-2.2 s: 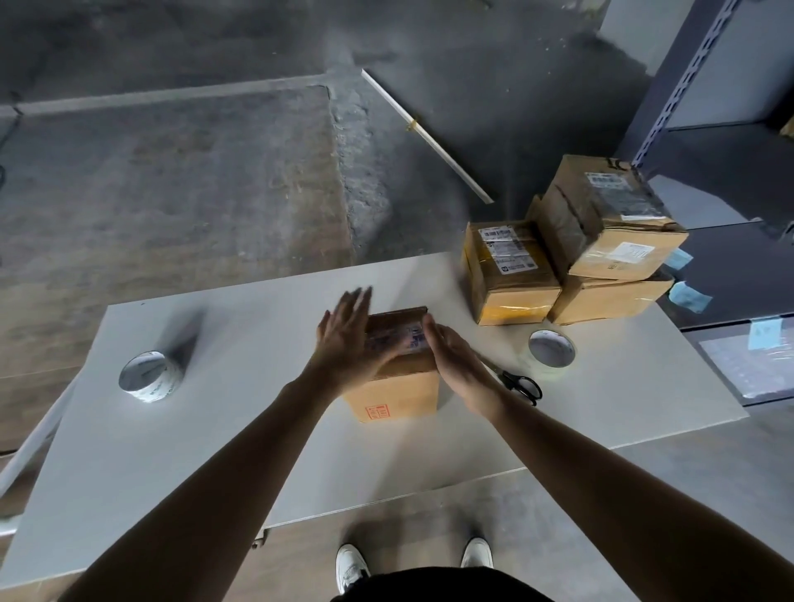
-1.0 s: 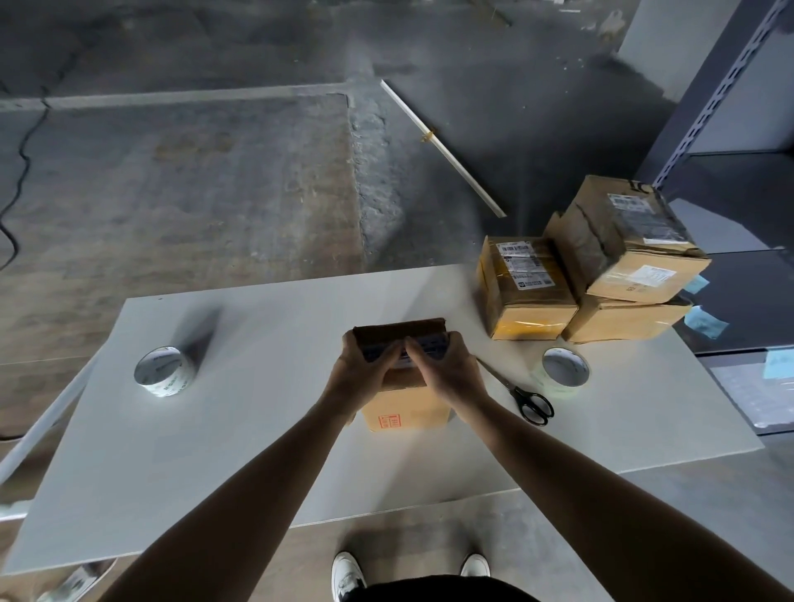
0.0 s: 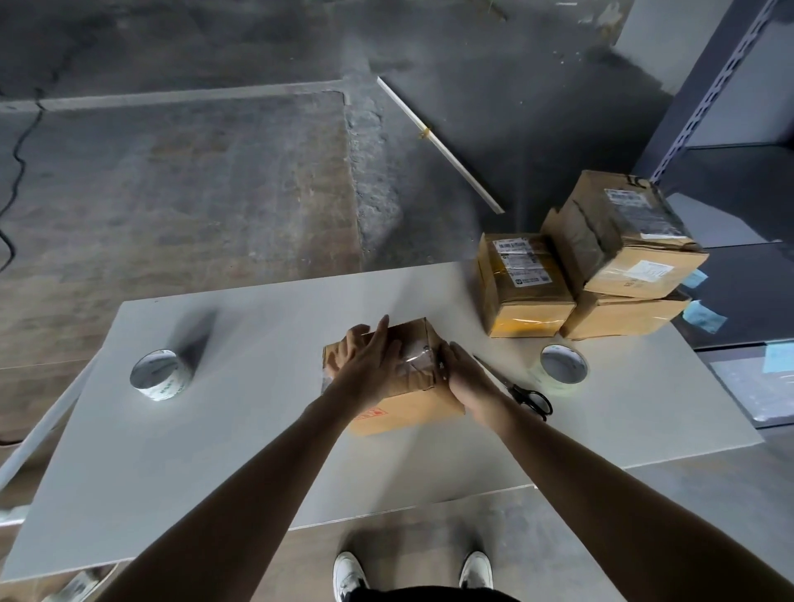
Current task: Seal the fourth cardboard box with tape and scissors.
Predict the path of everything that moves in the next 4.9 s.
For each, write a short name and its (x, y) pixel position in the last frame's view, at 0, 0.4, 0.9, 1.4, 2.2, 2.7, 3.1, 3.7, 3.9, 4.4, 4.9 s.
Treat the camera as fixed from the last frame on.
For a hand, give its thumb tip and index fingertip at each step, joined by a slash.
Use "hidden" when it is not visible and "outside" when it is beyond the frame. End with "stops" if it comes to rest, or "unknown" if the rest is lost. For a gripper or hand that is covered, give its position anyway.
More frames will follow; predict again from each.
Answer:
small cardboard box with red stamp and white label: (395, 376) (401, 385) (398, 384) (395, 385) (397, 384) (388, 373) (390, 366) (399, 303) (403, 275) (397, 251) (393, 258)
left hand: (396, 370)/(393, 340) (394, 360)/(336, 331) (390, 367)/(344, 340) (352, 361)/(339, 337) (336, 353)/(354, 347) (358, 340)/(338, 332) (374, 386)/(357, 330) (348, 297)/(358, 295) (342, 266)/(360, 264) (329, 248)/(350, 236) (317, 245)/(350, 265)
right hand: (440, 338)/(429, 349) (414, 355)/(442, 353) (418, 362)/(443, 360) (441, 350)/(443, 359) (448, 352)/(442, 363) (444, 361)/(451, 350) (448, 335)/(457, 337) (444, 282)/(435, 268) (453, 248)/(445, 241) (460, 229)/(450, 223) (470, 224)/(457, 222)

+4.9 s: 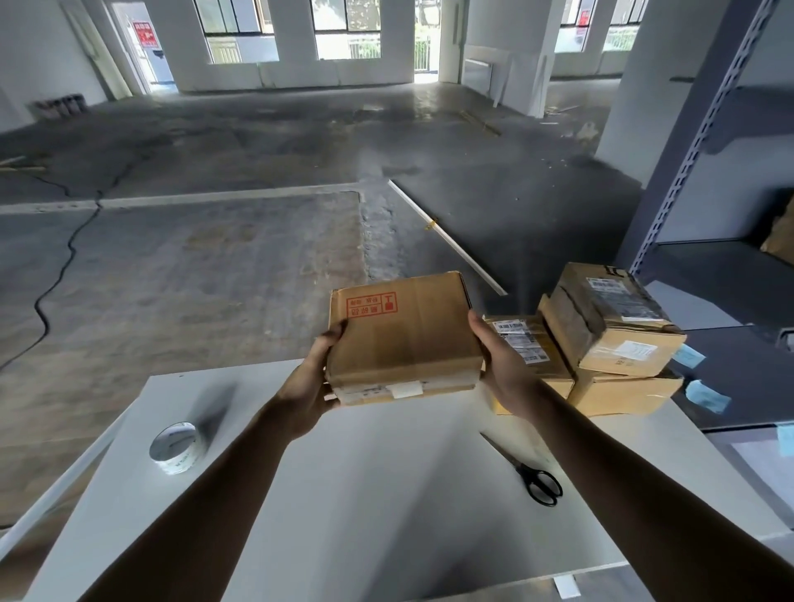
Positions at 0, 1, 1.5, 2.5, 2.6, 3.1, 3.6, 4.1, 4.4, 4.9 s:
small cardboard box with red stamp and white label: (403, 338) (403, 372) (405, 354) (412, 355) (413, 355) (401, 338) (407, 347) (407, 344) (404, 349) (405, 352)
left hand: (339, 326)/(365, 343) (323, 324)/(373, 349) (338, 322)/(364, 346) (372, 341)/(373, 341) (394, 366)/(372, 347) (422, 371)/(361, 311) (371, 349)/(387, 325) (409, 392)/(394, 331) (399, 360)/(366, 338) (408, 381)/(375, 325)
right hand: (467, 310)/(457, 307) (472, 314)/(443, 335) (472, 327)/(458, 339) (456, 338)/(450, 356) (459, 338)/(452, 353) (428, 339)/(433, 321) (443, 336)/(431, 331) (441, 337)/(431, 330) (418, 349)/(434, 319) (399, 354)/(452, 310)

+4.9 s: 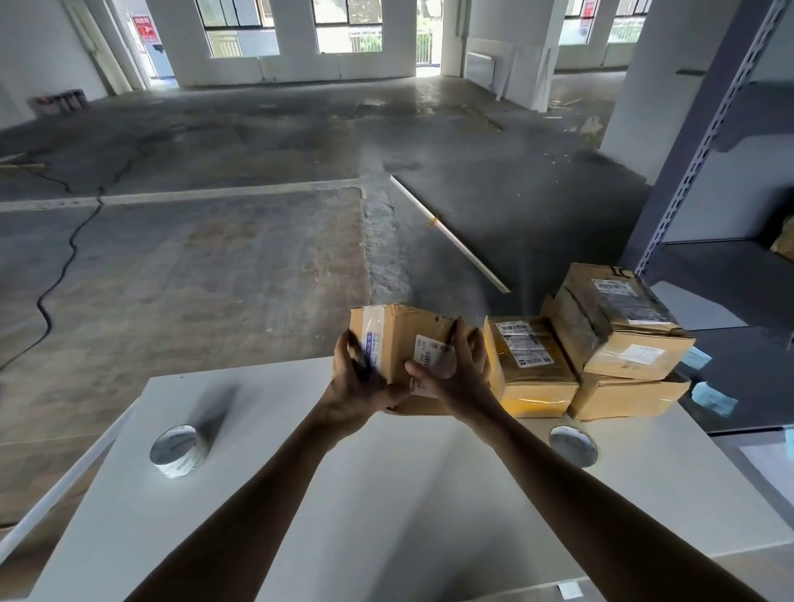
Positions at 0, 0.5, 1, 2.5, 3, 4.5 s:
small cardboard box with red stamp and white label: (408, 359) (419, 357) (404, 347) (402, 382) (413, 372) (542, 322)
left hand: (411, 388)/(377, 331) (368, 370)/(380, 352) (386, 358)/(365, 349) (358, 353)/(379, 364) (384, 369)/(396, 356) (513, 317)/(524, 325)
right hand: (402, 361)/(456, 314) (488, 333)/(454, 338) (453, 342)/(448, 343) (454, 360)/(424, 365) (456, 376)/(436, 376) (565, 353)/(567, 351)

